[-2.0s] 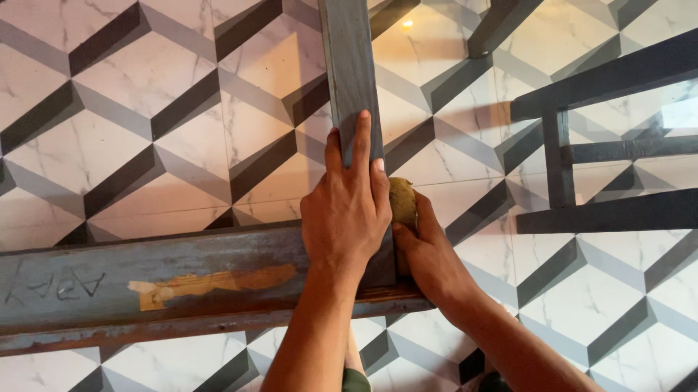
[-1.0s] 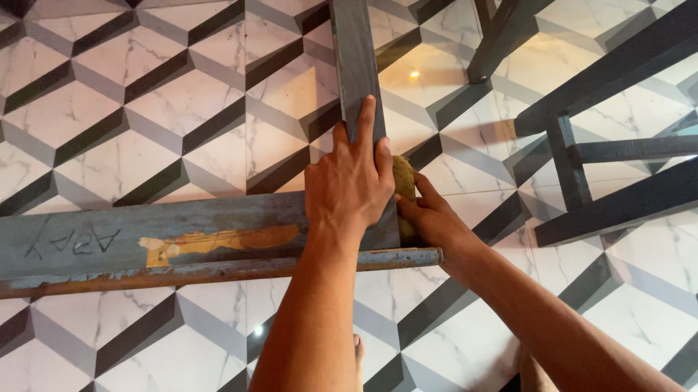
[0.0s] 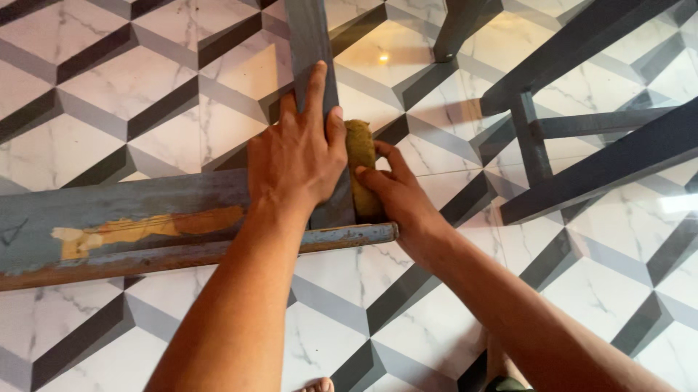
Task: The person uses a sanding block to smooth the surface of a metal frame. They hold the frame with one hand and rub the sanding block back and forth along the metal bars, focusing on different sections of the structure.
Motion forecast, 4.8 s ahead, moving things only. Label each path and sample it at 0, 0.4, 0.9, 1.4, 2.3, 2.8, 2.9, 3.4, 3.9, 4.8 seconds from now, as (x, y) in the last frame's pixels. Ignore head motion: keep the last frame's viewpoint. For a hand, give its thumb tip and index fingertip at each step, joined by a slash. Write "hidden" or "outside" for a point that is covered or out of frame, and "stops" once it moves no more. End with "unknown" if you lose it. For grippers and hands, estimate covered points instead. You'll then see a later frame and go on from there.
yellow-green sanding sponge block: (363, 169) (364, 183) (366, 181) (364, 188) (373, 163) (370, 174) (369, 159) (368, 153) (365, 124) (365, 143)
left hand: (335, 109)/(314, 58) (339, 110)/(316, 59) (339, 113)/(316, 62) (340, 116)/(317, 63) (332, 122)/(322, 71) (332, 123)/(322, 73) (332, 122)/(323, 73) (330, 123)/(322, 72) (330, 125)/(322, 73) (332, 129)/(324, 78)
right hand: (363, 169)/(365, 145) (361, 182)/(362, 168) (369, 180)/(366, 155) (364, 193)/(364, 166) (371, 189)/(377, 126) (371, 192)/(375, 133) (371, 180)/(376, 113) (367, 172)/(375, 112) (368, 141)/(375, 79) (367, 151)/(372, 105)

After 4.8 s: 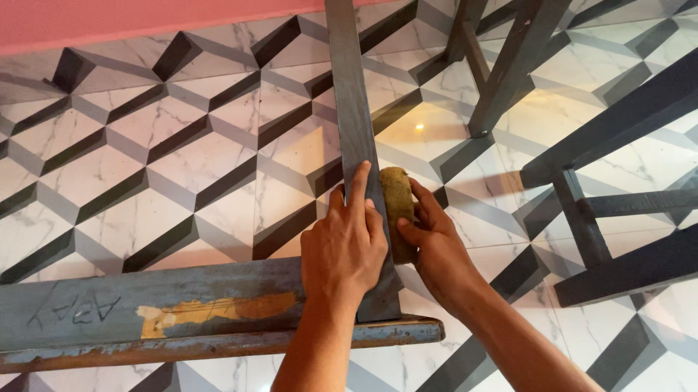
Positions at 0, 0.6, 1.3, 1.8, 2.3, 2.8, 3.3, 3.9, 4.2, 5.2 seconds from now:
yellow-green sanding sponge block: (399, 213) (397, 190) (399, 201) (402, 200) (402, 213) (398, 189) (404, 219) (394, 177) (397, 184) (399, 183)
right hand: (401, 221)/(405, 180) (401, 202)/(402, 159) (403, 212)/(404, 170) (405, 214)/(408, 171) (405, 221)/(407, 184) (403, 206)/(402, 157) (404, 229)/(404, 193) (401, 191)/(402, 144) (400, 199)/(402, 157) (401, 203)/(405, 151)

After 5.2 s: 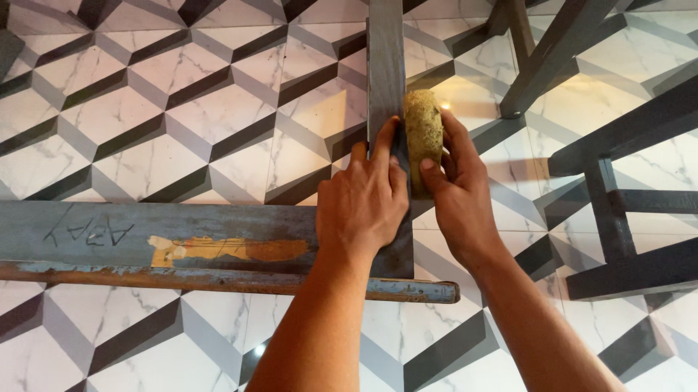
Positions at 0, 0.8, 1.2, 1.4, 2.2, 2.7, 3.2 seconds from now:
yellow-green sanding sponge block: (424, 140) (422, 158) (419, 128) (426, 150) (421, 123) (422, 156) (424, 154)
right hand: (423, 162)/(434, 108) (421, 168)/(429, 125) (420, 144)/(432, 88) (424, 170)/(441, 119) (422, 148)/(432, 84) (418, 178)/(433, 128) (421, 171)/(432, 123)

